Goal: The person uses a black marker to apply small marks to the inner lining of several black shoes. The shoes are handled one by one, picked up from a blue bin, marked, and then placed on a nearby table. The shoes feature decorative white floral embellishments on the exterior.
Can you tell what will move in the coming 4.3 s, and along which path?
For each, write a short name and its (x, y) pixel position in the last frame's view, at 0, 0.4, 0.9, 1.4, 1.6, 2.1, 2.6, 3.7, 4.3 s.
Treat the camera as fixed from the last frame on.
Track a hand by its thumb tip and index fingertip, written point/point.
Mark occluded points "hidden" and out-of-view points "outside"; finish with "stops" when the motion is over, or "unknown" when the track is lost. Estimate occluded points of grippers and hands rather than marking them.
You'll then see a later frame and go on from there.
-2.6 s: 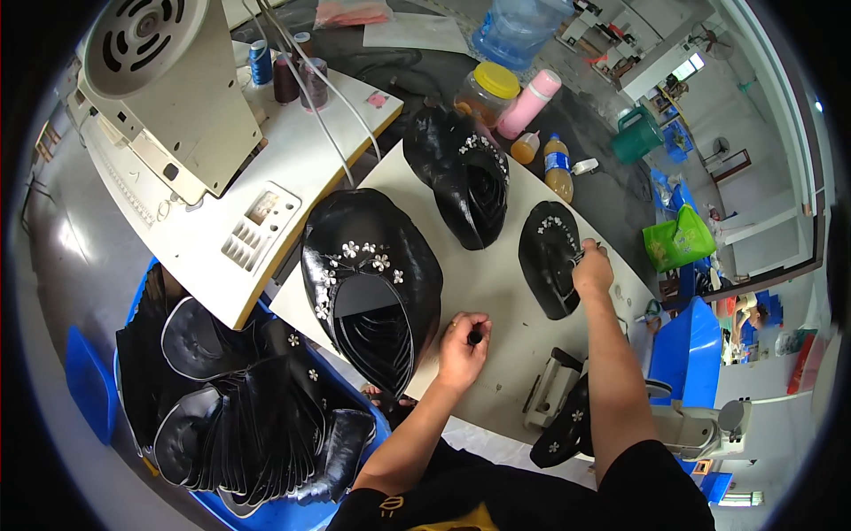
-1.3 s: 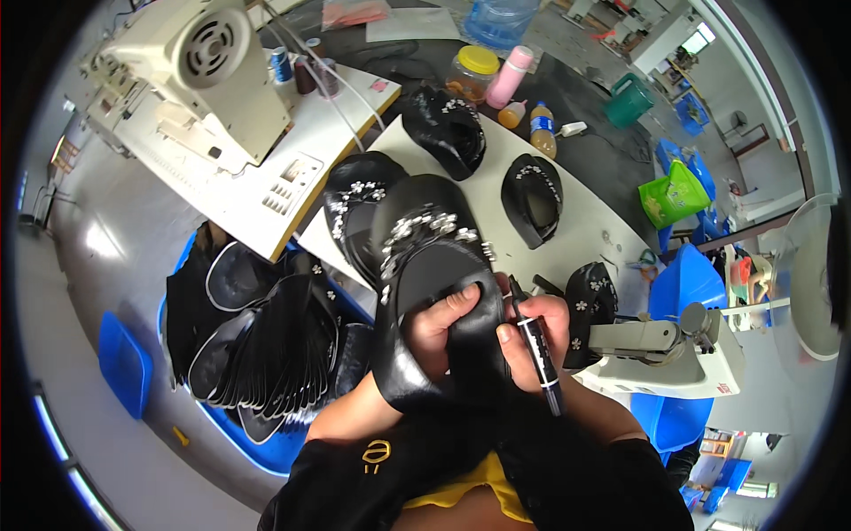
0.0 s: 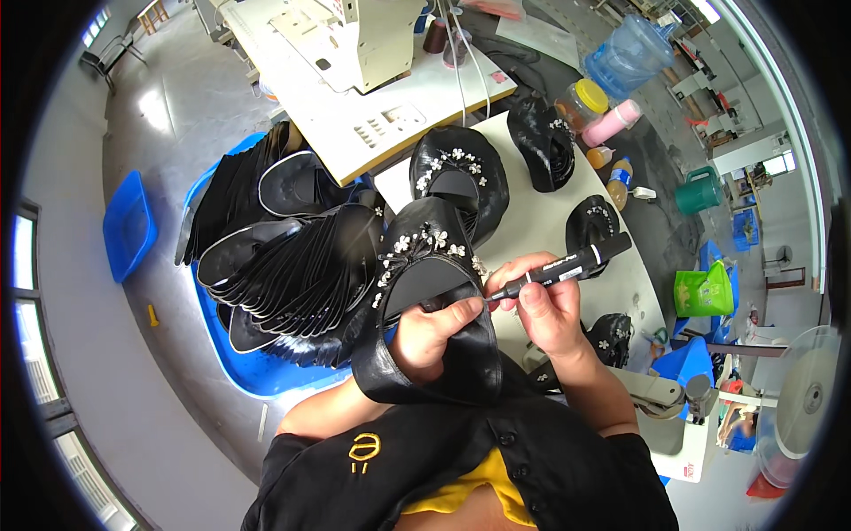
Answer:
black marker pen: (561, 269) (567, 314) (566, 320) (568, 316) (565, 310) (564, 320) (560, 324) (574, 335) (524, 333)
black shoe upper with white flowers: (425, 292) (422, 300) (421, 303) (421, 299) (419, 295) (421, 299) (417, 301) (425, 311) (426, 284)
left hand: (477, 302)/(480, 289) (471, 316)/(478, 298) (471, 318)/(479, 308) (466, 311)/(475, 309) (465, 305)/(476, 301) (466, 305)/(476, 307) (467, 316)/(473, 304) (482, 331)/(487, 313) (458, 273)/(464, 262)
right hand: (526, 290)/(511, 275) (521, 335)/(516, 324) (518, 342)/(513, 335) (518, 336)/(512, 328) (515, 333)/(511, 324) (511, 337)/(509, 329) (504, 336)/(500, 327) (523, 354)/(518, 347) (486, 322)/(504, 289)

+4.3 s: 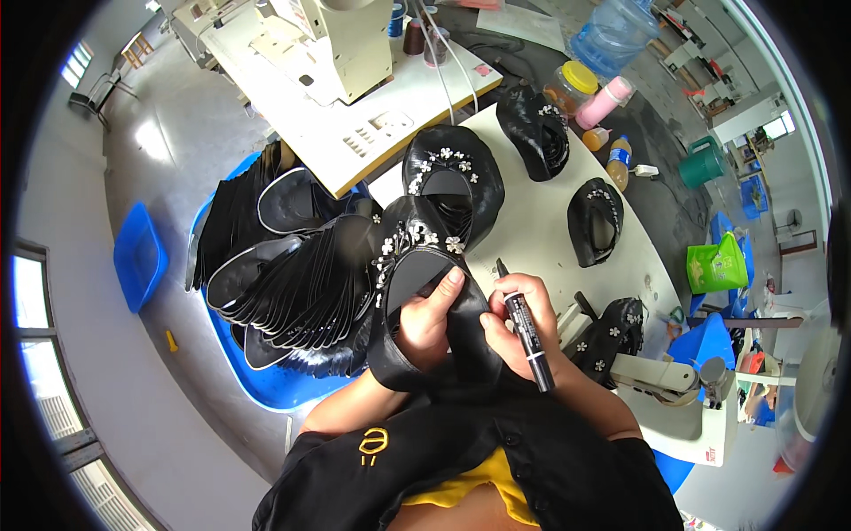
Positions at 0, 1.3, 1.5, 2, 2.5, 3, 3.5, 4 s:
black marker pen: (524, 328) (570, 162) (563, 156) (599, 180) (578, 299) (571, 296) (548, 329) (560, 321)
black marker cap: hidden (447, 309) (443, 311) (473, 302) (474, 303) (475, 303) (477, 304) (467, 308)
black shoe upper with white flowers: (428, 285) (450, 182) stops
stack of black shoe uppers: (533, 131) (533, 133) (528, 133) (546, 155) (521, 255) (507, 269) (526, 279) (518, 296)
left hand: (453, 273)/(459, 261) (465, 309)/(464, 296) (461, 313)/(461, 301) (491, 302)/(492, 293) (533, 264)/(550, 270) (512, 282)/(525, 282) (498, 308)/(496, 294) (489, 314)/(489, 300)
right hand: (486, 319)/(499, 285) (552, 151)/(573, 159) (547, 148)/(567, 153) (575, 172)/(588, 167) (555, 281)/(570, 279) (552, 280)/(559, 270) (535, 306)/(544, 288) (551, 302)/(565, 290)

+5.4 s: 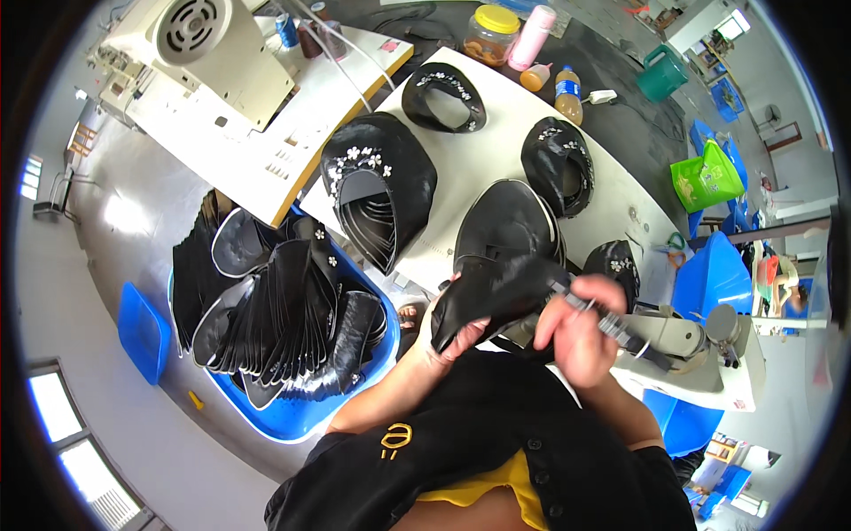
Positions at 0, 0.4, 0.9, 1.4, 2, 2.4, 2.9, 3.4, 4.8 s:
black marker pen: (609, 325) (528, 273) (549, 299) (505, 339) (493, 363) (496, 364) (491, 359) (487, 356) (474, 329)
black marker cap: hidden (454, 311) (437, 307) (388, 322) (376, 333) (379, 330) (379, 326) (375, 323) (371, 329)
black shoe upper with white flowers: (495, 292) (427, 260) (349, 308) (297, 341) (270, 356) (283, 346) (289, 339) (284, 333) (251, 348)
left hand: (453, 280)/(476, 274) (474, 304)/(485, 303) (465, 310)/(471, 305) (418, 313)/(418, 313) (404, 322)/(406, 326) (406, 319)/(406, 316) (406, 316)/(404, 312) (403, 313)/(403, 310) (395, 316)/(399, 326)
right hand: (579, 314)/(575, 278) (489, 292)/(469, 256) (507, 314)/(512, 294) (462, 359)/(461, 336) (452, 372)/(441, 369) (452, 367)/(440, 366) (448, 362)/(435, 360) (443, 363)/(430, 357) (438, 348)/(417, 341)

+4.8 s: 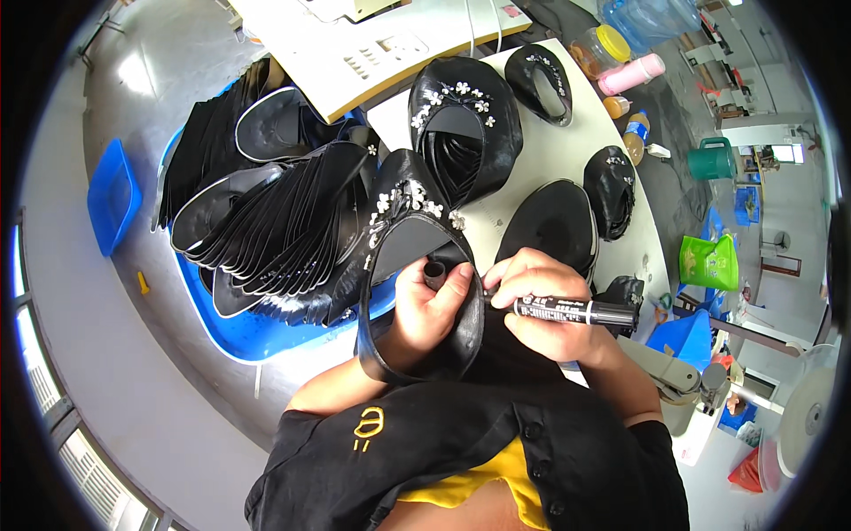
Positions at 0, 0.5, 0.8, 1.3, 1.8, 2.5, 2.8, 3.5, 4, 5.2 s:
black marker pen: (565, 309) (567, 308) (570, 319) (515, 356) (703, 183) (626, 230) (590, 244) (618, 146) (590, 329) (578, 250)
black marker cap: (435, 272) (429, 272) (430, 271) (410, 207) (490, 194) (462, 262) (476, 265) (483, 251) hidden hidden
black shoe upper with white flowers: (419, 259) (417, 265) (420, 264) (401, 212) (664, 112) (623, 182) (622, 194) stops
black shoe upper with white flowers: (539, 84) (539, 84) (539, 84) (539, 84) (539, 84) (539, 84) (539, 84) (573, 119) (555, 174) (431, 285)
left hand: (468, 268)/(468, 279) (463, 270)/(465, 276) (463, 268)/(465, 275) (443, 197)/(452, 205) (517, 206)/(517, 194) (484, 267)/(479, 260) (493, 269)/(486, 256) (505, 253)/(505, 245) (578, 213)/(597, 216) (487, 287)/(490, 277)
right hand: (515, 315)/(505, 303) (516, 320)/(505, 308) (518, 326)/(511, 313) (464, 367)/(470, 327) (701, 145)/(718, 129) (625, 219)/(642, 212) (596, 232)/(612, 220) (602, 142)/(622, 123) (579, 284)/(608, 271) (527, 281)/(530, 266)

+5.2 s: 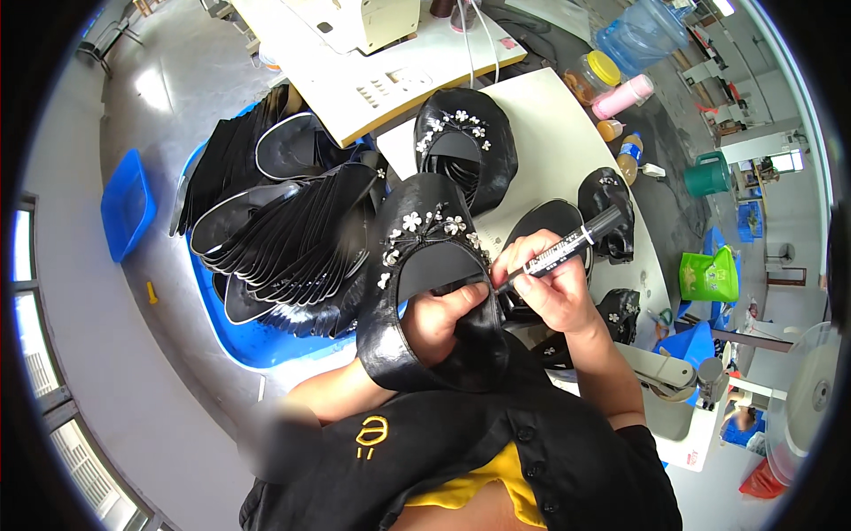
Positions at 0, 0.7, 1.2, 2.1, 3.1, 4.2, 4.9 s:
black marker pen: (561, 248) (570, 267) (568, 278) (565, 280) (528, 305) (603, 248) (543, 216)
black marker cap: hidden hidden hidden hidden hidden (405, 160) (502, 267)
black shoe upper with white flowers: (429, 276) (444, 290) (444, 299) (445, 295) (421, 251) (470, 147) (495, 131)
left hand: (481, 286)/(484, 277) (486, 295)/(491, 282) (484, 302)/(488, 295) (477, 292)/(481, 287) (451, 235)/(463, 229) (421, 145)/(417, 146) (520, 278)/(525, 262)
right hand: (516, 277)/(519, 265) (526, 294)/(527, 282) (526, 307)/(526, 295) (522, 299)/(521, 287) (489, 291)/(510, 252) (597, 232)/(611, 224) (529, 202)/(547, 189)

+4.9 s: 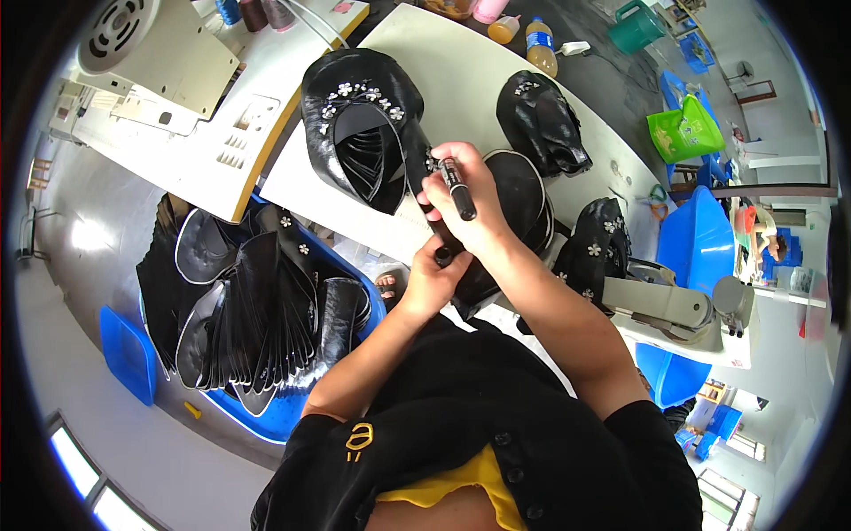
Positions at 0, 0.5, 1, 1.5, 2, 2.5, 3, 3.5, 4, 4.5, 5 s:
black marker pen: (455, 186) (545, 203) (498, 239) (476, 280) (543, 271) (508, 280) (493, 298) (490, 312) (487, 310) (478, 317) (510, 204)
black marker cap: (444, 255) (389, 279) (387, 273) (409, 247) (378, 280) (366, 284) (365, 289) hidden hidden hidden hidden
stack of black shoe uppers: (512, 219) (502, 226) (497, 211) stops
black shoe upper with white flowers: (423, 170) (420, 218) (416, 215) (448, 223) (431, 242) (414, 237) stops
left hand: (468, 257)/(467, 237) (415, 273)/(408, 263) (413, 267)/(413, 254) (431, 235)/(439, 226) (420, 275)/(418, 239) (388, 280)/(411, 272) (383, 283)/(409, 276) (382, 285)/(406, 282) (383, 287)/(408, 292) (380, 281)/(400, 290) (383, 274)/(402, 287)
right hand: (431, 181)/(445, 152) (532, 196)/(557, 191) (474, 226)/(488, 213) (458, 253)/(471, 233) (505, 277)/(512, 252) (458, 285)/(468, 263) (442, 302)/(451, 281) (440, 312)/(448, 289) (438, 311)/(445, 285) (442, 321)/(447, 287) (485, 187)/(484, 177)

